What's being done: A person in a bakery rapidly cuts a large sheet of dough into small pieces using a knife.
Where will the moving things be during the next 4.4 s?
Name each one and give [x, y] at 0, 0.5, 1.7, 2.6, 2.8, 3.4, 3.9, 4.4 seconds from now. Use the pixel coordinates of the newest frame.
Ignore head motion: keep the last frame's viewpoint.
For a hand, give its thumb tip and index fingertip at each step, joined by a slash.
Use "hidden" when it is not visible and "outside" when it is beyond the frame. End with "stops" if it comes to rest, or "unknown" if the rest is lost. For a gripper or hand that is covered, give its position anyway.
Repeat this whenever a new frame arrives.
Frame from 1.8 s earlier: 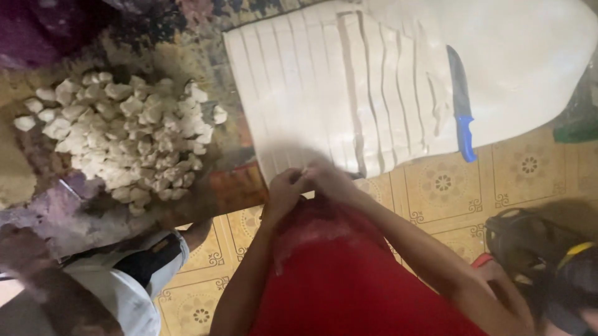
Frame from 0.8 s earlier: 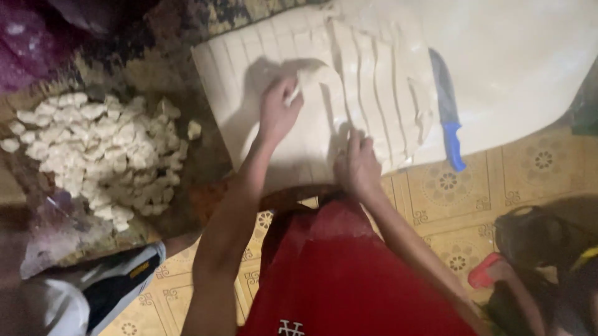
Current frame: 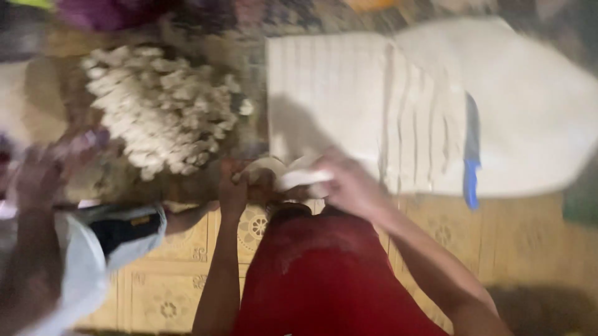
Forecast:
long dough strip: [292, 175] [325, 124] [315, 131] [308, 139] [324, 133] [310, 140] [311, 129] hidden
left hand: [247, 171]/[241, 167] [253, 169]/[254, 178] [246, 160]/[247, 169] [227, 151]/[224, 158] [242, 162]/[207, 147] [236, 149]/[237, 159] [285, 163]/[286, 157] [248, 149]/[226, 140]
right hand: [316, 182]/[310, 171] [262, 200]/[257, 176] [271, 205]/[274, 196] [263, 198]/[269, 193] [257, 179]/[262, 179] [257, 210]/[263, 198] [273, 187]/[265, 175] [255, 169]/[265, 157]

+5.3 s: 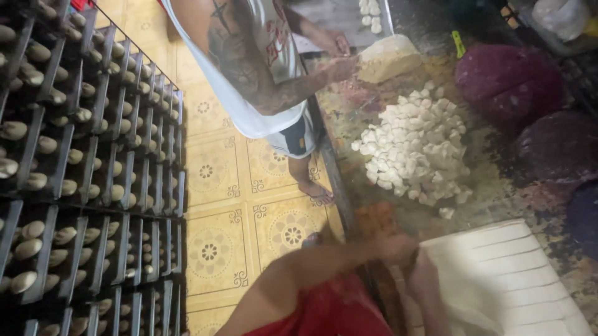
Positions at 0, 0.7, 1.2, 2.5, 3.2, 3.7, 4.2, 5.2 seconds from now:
long dough strip: hidden hidden hidden [487, 317] [485, 318] [466, 321] [456, 324] [471, 329]
left hand: [410, 249]/[400, 250] [434, 201]/[439, 196] [384, 229]/[383, 232] [420, 259]/[413, 247] [422, 229]/[431, 205] [416, 247]/[400, 249] [408, 266]/[412, 265] [433, 251]/[420, 254]
right hand: [400, 259]/[411, 256] [419, 239]/[427, 239] [413, 260]/[413, 265] [413, 252]/[420, 238] [426, 240]/[417, 243] [402, 266]/[405, 272] [405, 266]/[414, 259] [413, 273]/[418, 278]

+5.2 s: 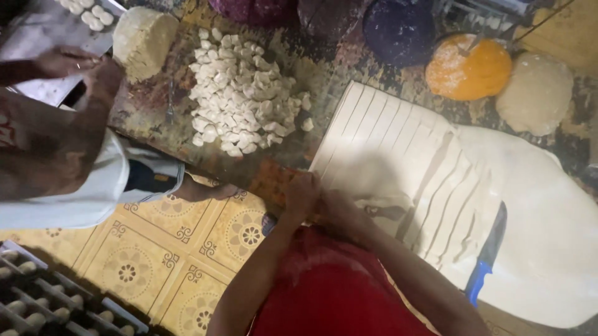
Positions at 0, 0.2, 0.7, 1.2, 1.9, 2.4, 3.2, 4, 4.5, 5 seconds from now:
long dough strip: [376, 203] [373, 203] [381, 201] [374, 204] [377, 199] [376, 194] [363, 198] [367, 207] [355, 202] [335, 192]
left hand: [314, 175]/[309, 185] [306, 137]/[295, 140] [332, 188]/[331, 180] [321, 175]/[315, 183] [321, 178]/[317, 184] [305, 139]/[304, 147] [306, 143]/[301, 134] [325, 178]/[320, 188] [313, 150]/[302, 138] [318, 172]/[312, 186]
right hand: [311, 209]/[319, 207] [312, 207]/[315, 189] [332, 189]/[341, 191] [319, 202]/[323, 198] [326, 197]/[324, 187] [314, 186]/[317, 187] [315, 179]/[319, 169] [331, 205]/[329, 186] [329, 170]/[328, 168] [311, 196]/[315, 179]

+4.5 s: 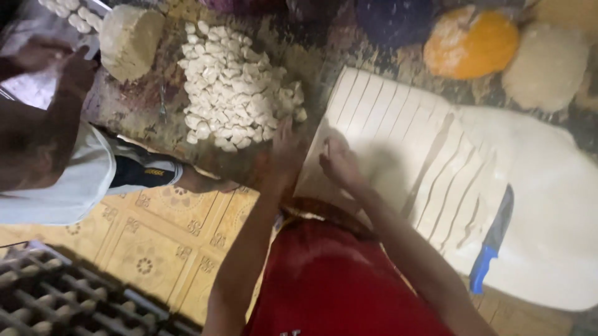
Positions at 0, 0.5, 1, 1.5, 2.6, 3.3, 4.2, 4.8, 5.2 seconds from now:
long dough strip: [350, 191] [333, 180] [338, 192] [312, 188] hidden hidden hidden hidden hidden
left hand: [306, 139]/[295, 127] [314, 161]/[308, 175] [315, 137]/[313, 140] [304, 150]/[297, 140] [310, 149]/[301, 128] [314, 167]/[310, 178] [315, 164]/[308, 166] [316, 172]/[315, 174] [304, 145]/[296, 152]
right hand: [321, 159]/[321, 157] [309, 186]/[312, 168] [319, 164]/[325, 160] [307, 186]/[301, 186] [307, 167]/[316, 158] [315, 198]/[326, 200] [305, 208]/[307, 204] [310, 197]/[314, 182] [301, 200]/[302, 195]

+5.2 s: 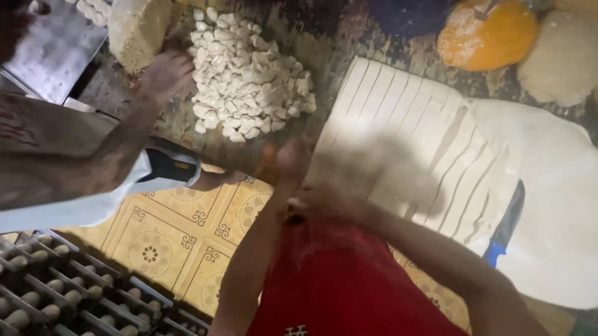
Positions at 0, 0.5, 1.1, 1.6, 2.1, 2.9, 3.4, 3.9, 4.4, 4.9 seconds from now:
pile of small dough pieces: [248, 77] [248, 77] [248, 77] [248, 77] [248, 77] [248, 77] [248, 77] [248, 77] [248, 77] [234, 76]
left hand: [307, 143]/[299, 149] [318, 173]/[313, 180] [326, 183]/[320, 172] [317, 163]/[310, 175] [326, 184]/[325, 189] [323, 183]/[322, 192] [278, 146]/[268, 140] [331, 189]/[327, 195] [295, 135]/[292, 145] [285, 93]/[278, 63]
right hand: [305, 197]/[305, 192] [309, 194]/[316, 187] [329, 171]/[324, 171] [324, 196]/[317, 199] [323, 199]/[318, 176] [326, 202]/[324, 188] unknown

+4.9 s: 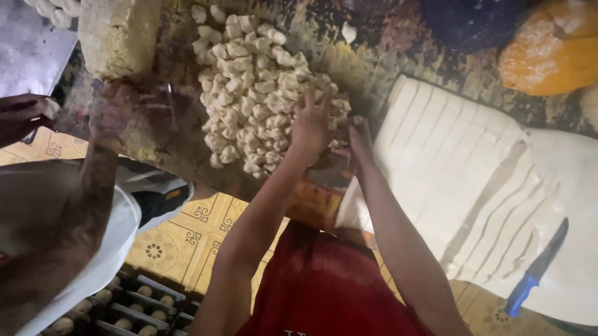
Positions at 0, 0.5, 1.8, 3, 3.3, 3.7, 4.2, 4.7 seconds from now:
long dough strip: [493, 205] [493, 205] [499, 209] [400, 221] [410, 224] [399, 224] [416, 209] [403, 223]
pile of small dough pieces: [262, 93] [268, 92] [267, 107] stops
left hand: [335, 128]/[328, 90] [273, 65]/[261, 35] [565, 173]/[560, 172] [369, 239]/[358, 223] [382, 235]/[371, 219] [361, 239]/[354, 221] [324, 252]/[320, 253] [321, 235]/[308, 218]
right hand: [345, 119]/[358, 120] [299, 53]/[313, 45] [594, 212]/outside [438, 258]/[439, 255] [453, 279]/[466, 289] [463, 292]/[463, 281] [331, 290]/[326, 264] [332, 301]/[339, 289]

